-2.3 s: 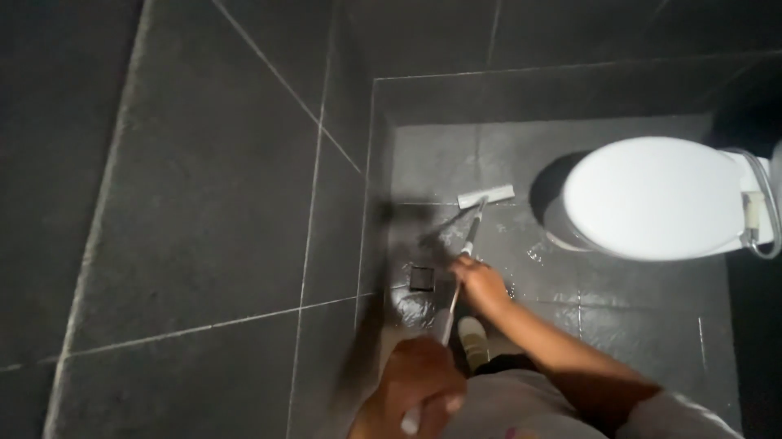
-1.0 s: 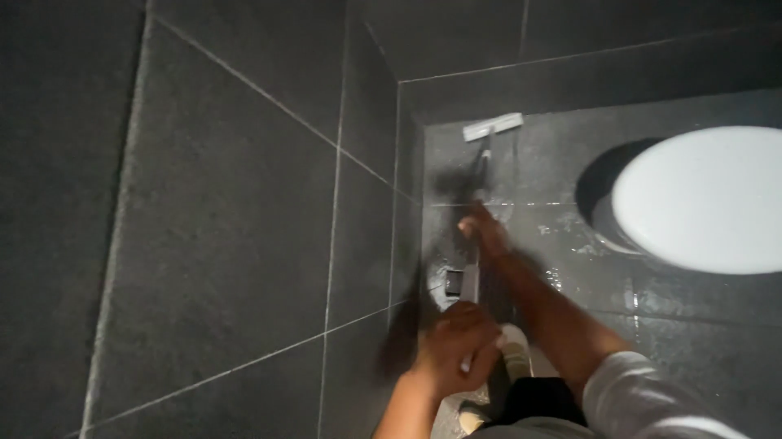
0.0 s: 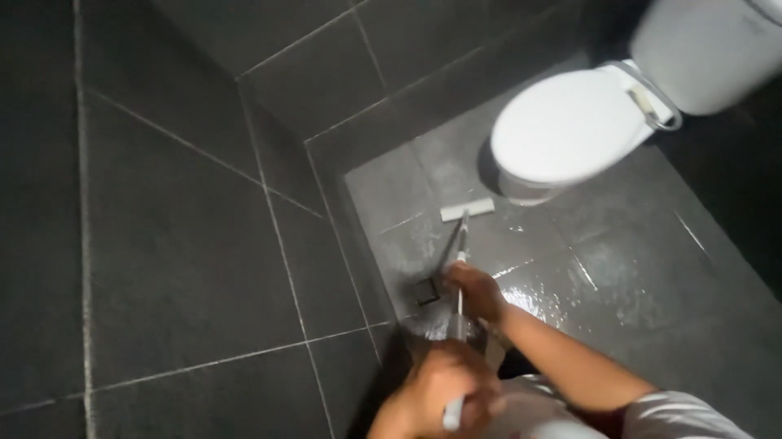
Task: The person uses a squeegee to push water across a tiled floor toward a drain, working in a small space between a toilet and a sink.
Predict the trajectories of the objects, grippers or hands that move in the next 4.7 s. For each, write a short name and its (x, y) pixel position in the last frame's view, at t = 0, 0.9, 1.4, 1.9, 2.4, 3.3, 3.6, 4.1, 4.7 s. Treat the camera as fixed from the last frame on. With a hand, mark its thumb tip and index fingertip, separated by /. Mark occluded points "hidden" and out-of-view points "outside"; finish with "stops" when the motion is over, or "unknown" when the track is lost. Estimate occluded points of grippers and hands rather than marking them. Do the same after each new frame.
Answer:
long-handled white and grey floor squeegee: (462, 256) (548, 368) outside outside outside outside outside outside outside
left hand: (491, 404)/(483, 397) outside outside outside outside outside outside outside outside
right hand: (451, 285)/(450, 280) (524, 360)/(521, 352) outside outside outside outside outside outside outside

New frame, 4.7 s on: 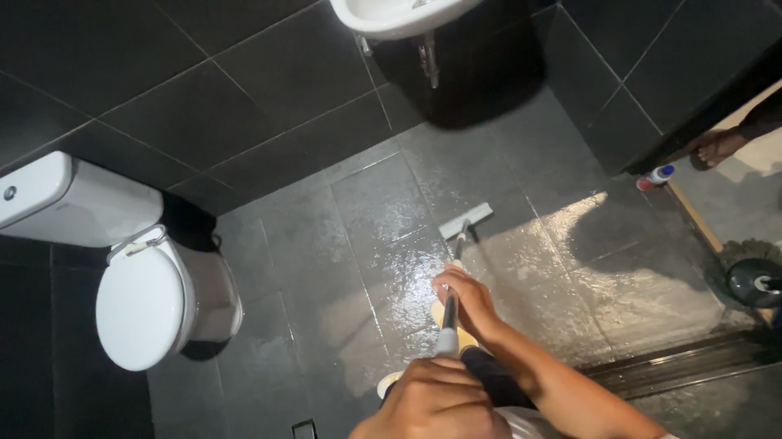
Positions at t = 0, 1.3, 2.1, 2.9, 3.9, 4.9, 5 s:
long-handled white and grey floor squeegee: (456, 263) (402, 255) (348, 208) (321, 165) (302, 232) (245, 285) (233, 273)
left hand: (496, 424)/(490, 418) (427, 412)/(430, 403) (239, 282)/(243, 287) (271, 222)/(276, 240) (301, 347)/(302, 347) (196, 424)/(196, 428) (187, 393)/(190, 405)
right hand: (443, 287)/(439, 282) (404, 288)/(402, 285) (358, 255)/(356, 249) (343, 213)/(335, 210) (311, 267)/(304, 265) (289, 306)/(280, 305) (279, 296)/(270, 296)

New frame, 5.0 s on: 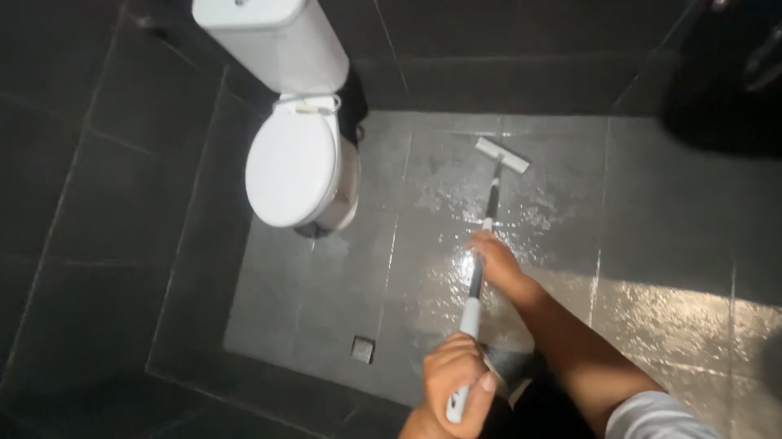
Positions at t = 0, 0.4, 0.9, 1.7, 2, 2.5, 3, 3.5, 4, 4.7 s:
long-handled white and grey floor squeegee: (487, 224) (451, 271) (439, 181) (391, 228) (418, 277) (465, 264) (547, 274) (600, 322) (652, 351) (571, 360)
left hand: (494, 382)/(480, 391) (427, 427)/(424, 428) (448, 294)/(444, 295) (392, 356)/(392, 360) (363, 422)/(364, 431) outside outside outside outside outside
right hand: (472, 254)/(464, 249) (447, 302)/(438, 295) (443, 216)/(433, 209) (392, 260)/(386, 259) (414, 311)/(406, 309) (456, 285)/(449, 279) (520, 285)/(515, 281) (555, 332)/(546, 323) (586, 351)/(582, 343) (518, 363)/(508, 353)

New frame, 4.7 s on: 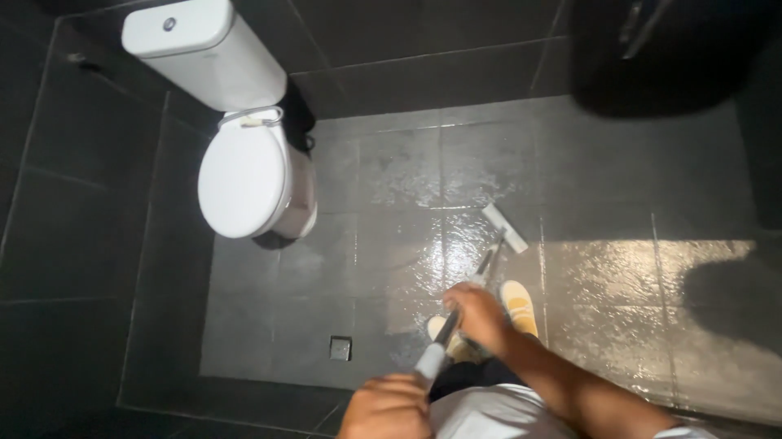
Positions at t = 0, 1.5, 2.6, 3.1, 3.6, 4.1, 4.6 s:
long-handled white and grey floor squeegee: (478, 280) (335, 299) (269, 309) (297, 239) (328, 169) (345, 115) (322, 116)
left hand: outside/(416, 432) (326, 438)/(322, 432) outside (290, 335)/(289, 339) (315, 236)/(314, 243) (292, 145)/(290, 154) (245, 104)/(273, 122)
right hand: (455, 307)/(445, 300) (347, 330)/(342, 322) (299, 337)/(310, 328) (330, 265)/(326, 259) (361, 207)/(355, 202) (377, 169)/(372, 165) (367, 178)/(357, 174)

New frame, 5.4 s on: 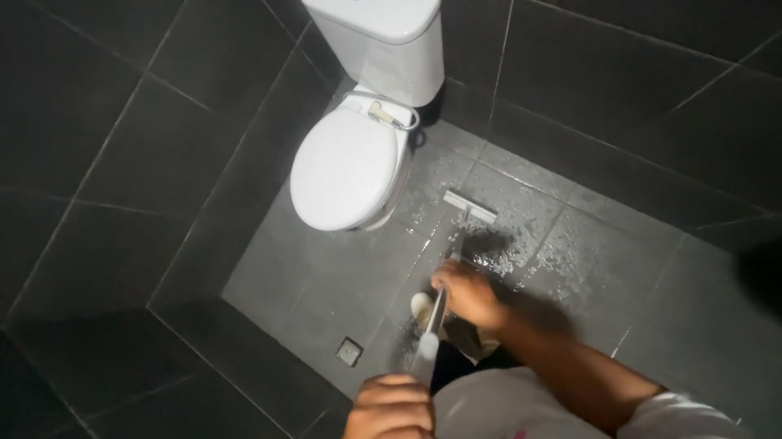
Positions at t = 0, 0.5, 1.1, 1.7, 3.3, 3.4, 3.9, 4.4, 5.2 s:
long-handled white and grey floor squeegee: (453, 257) (403, 207) (438, 188) (429, 157) (388, 224) (397, 231) (500, 236) (543, 224) (690, 286)
left hand: outside/(421, 436) (362, 354)/(358, 334) (333, 258)/(356, 256) (333, 246)/(359, 248) (305, 328)/(305, 338) (297, 353)/(299, 360) (402, 351)/(411, 336) (506, 366)/(495, 349) outside
right hand: (437, 287)/(438, 284) (405, 244)/(404, 241) (444, 207)/(449, 210) (425, 202)/(425, 194) (392, 261)/(386, 256) (396, 268)/(389, 260) (491, 275)/(485, 255) (506, 255)/(506, 245) (618, 307)/(611, 296)

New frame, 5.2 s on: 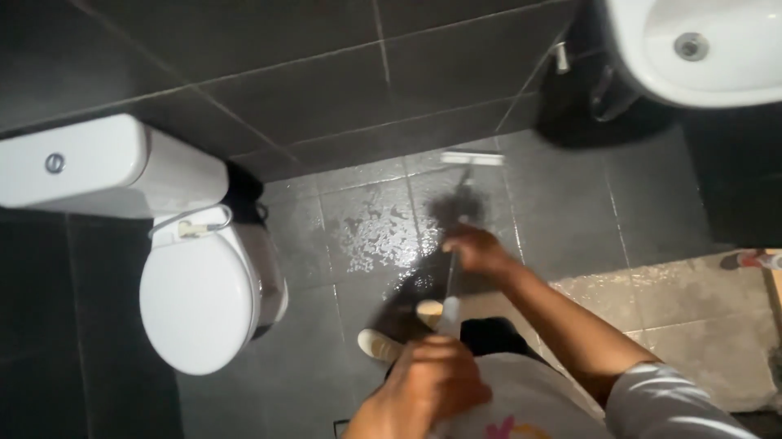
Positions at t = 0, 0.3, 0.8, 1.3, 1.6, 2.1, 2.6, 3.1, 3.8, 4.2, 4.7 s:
long-handled white and grey floor squeegee: (462, 221) (518, 206) (484, 205) (484, 211) (477, 271) (564, 393) (635, 433) (701, 327) outside outside outside
left hand: (478, 426)/(476, 387) (522, 363)/(525, 351) (513, 372)/(524, 360) (499, 392)/(493, 378) outside outside outside outside outside outside outside
right hand: (463, 249)/(452, 246) (502, 232)/(498, 226) (478, 236)/(469, 233) (468, 238)/(462, 232) (450, 280)/(446, 280) (519, 384)/(518, 382) (561, 403)/(561, 403) (601, 314)/(601, 314) (693, 308)/(694, 308) (730, 309)/(734, 310) (772, 319)/(774, 319)

